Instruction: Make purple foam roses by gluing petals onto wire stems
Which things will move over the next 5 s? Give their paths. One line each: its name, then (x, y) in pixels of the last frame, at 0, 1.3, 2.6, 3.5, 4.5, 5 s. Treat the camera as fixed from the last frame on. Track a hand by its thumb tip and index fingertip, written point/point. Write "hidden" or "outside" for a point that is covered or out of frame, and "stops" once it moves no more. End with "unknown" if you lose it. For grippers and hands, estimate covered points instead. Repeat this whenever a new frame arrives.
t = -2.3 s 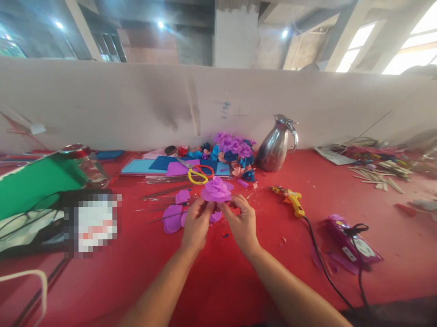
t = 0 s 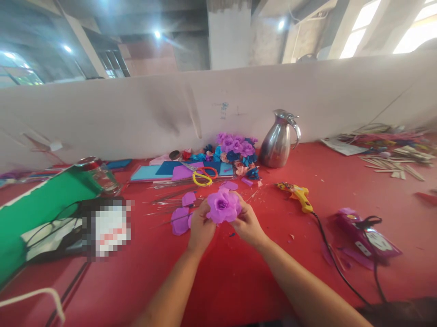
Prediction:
purple foam rose: (223, 205) (220, 193) (215, 191) (217, 191) (217, 189) (208, 186)
left hand: (223, 212)/(223, 210) (226, 205)/(226, 202) (217, 201)/(214, 199) (219, 202)/(219, 207) (222, 200)/(222, 202) (217, 197)/(215, 196)
right hand: (222, 212)/(222, 218) (223, 201)/(218, 208) (224, 204)/(218, 209) (220, 208)/(214, 207) (218, 205)/(216, 211) (225, 202)/(222, 206)

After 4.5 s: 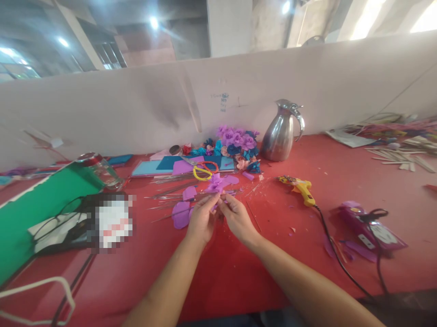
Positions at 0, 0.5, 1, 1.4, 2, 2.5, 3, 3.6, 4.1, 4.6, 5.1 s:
purple foam rose: (216, 183) (206, 180) (203, 181) (200, 180) (213, 181) stops
yellow hot glue gun: (302, 189) (302, 189) (293, 180) (286, 174) (229, 206) (230, 204) (227, 209) (228, 212) (230, 207) (231, 212) (232, 209)
left hand: (221, 194)/(221, 196) (216, 191)/(214, 190) (206, 192)/(206, 193) (203, 191)/(202, 193) (209, 193)/(211, 194) (210, 194)/(212, 197) stops

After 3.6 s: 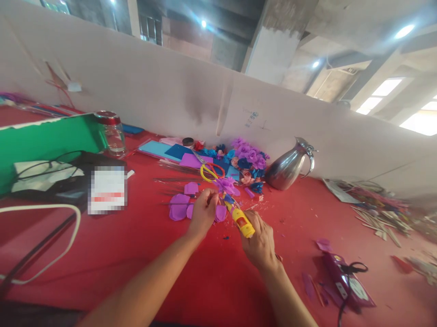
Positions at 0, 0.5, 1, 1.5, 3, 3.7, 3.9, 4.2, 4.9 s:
purple foam rose: (226, 185) (226, 185) (225, 185) (226, 186) (226, 185) (226, 185) (226, 185) (226, 186) (216, 187)
yellow hot glue gun: (240, 219) (242, 214) (241, 220) (242, 217) (246, 216) (246, 216) (245, 216) (247, 217) (282, 212)
left hand: (219, 195)/(219, 199) (219, 196)/(219, 201) (218, 195)/(218, 199) (220, 196)/(219, 200) (222, 197)/(219, 199) (222, 197)/(220, 199) (222, 197)/(220, 199) (221, 196)/(219, 198) (218, 191)/(217, 189)
right hand: (241, 223)/(239, 217) (243, 219)/(242, 213) (240, 222)/(240, 217) (241, 221)/(240, 215) (243, 220)/(243, 216) (240, 221)/(242, 216) (242, 220)/(242, 216) (244, 221)/(243, 216) (285, 219)/(285, 217)

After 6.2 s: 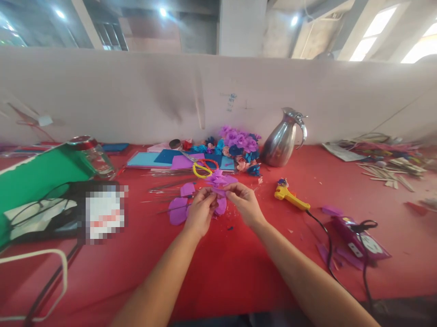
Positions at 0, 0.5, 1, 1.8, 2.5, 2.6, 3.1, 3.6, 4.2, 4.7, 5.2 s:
purple foam rose: (216, 179) (221, 181) (223, 181) (217, 181) (214, 190) (216, 188) (220, 185) (214, 184) (218, 185) (218, 187) (221, 186)
right hand: (226, 193)/(225, 191) (224, 190)/(224, 190) (225, 189)/(226, 193) (224, 188)/(223, 194) (221, 196)/(220, 200) (223, 194)/(221, 197) (222, 193)/(223, 193) (222, 196)/(220, 201) (221, 199)/(222, 202) (220, 199)/(221, 203) (218, 201)/(219, 206)

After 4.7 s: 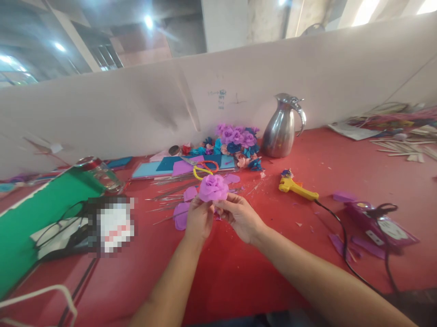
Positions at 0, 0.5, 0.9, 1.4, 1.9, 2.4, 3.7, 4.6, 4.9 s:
purple foam rose: (214, 189) (217, 188) (212, 194) (215, 194) (210, 186) (211, 183) (213, 184) (223, 185) (221, 190)
left hand: (219, 198)/(213, 194) (220, 197)/(219, 196) (217, 198)/(214, 193) (214, 202)/(218, 201) (213, 196)/(213, 196) (210, 194)/(209, 194) (213, 194)/(214, 195) (211, 194)/(211, 193) (220, 199)/(220, 195)
right hand: (216, 201)/(219, 205) (214, 203)/(217, 208) (218, 207)/(218, 206) (218, 211)/(220, 210) (212, 204)/(215, 207) (214, 201)/(216, 205) (218, 202)/(216, 204) (224, 198)/(223, 199) (227, 200)/(225, 204)

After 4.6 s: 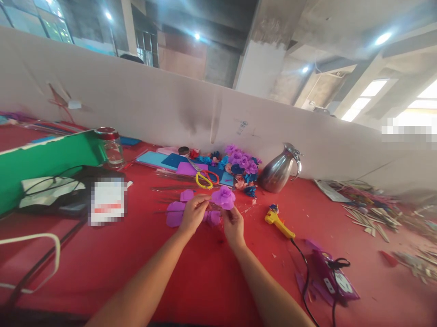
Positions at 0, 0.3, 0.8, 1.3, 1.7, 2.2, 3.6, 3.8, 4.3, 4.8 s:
purple foam rose: (223, 198) (223, 201) (222, 210) (219, 207) (215, 206) (220, 206) (230, 151) (233, 150) (241, 157) (241, 157)
left hand: (213, 202)/(213, 202) (220, 209)/(222, 206) (220, 212)/(222, 212) (217, 210)/(217, 209) (208, 205)/(211, 206) (212, 208)/(217, 205) (210, 207)/(219, 207) (208, 208)/(218, 206) (218, 207)/(218, 208) (204, 202)/(209, 195)
right hand: (222, 210)/(219, 210) (223, 212)/(220, 215) (223, 216)/(220, 220) (220, 220)/(215, 222) (232, 209)/(230, 203) (226, 208)/(224, 205) (237, 152)/(234, 148) (242, 154)/(237, 148) (221, 211)/(217, 207) (230, 210)/(227, 212)

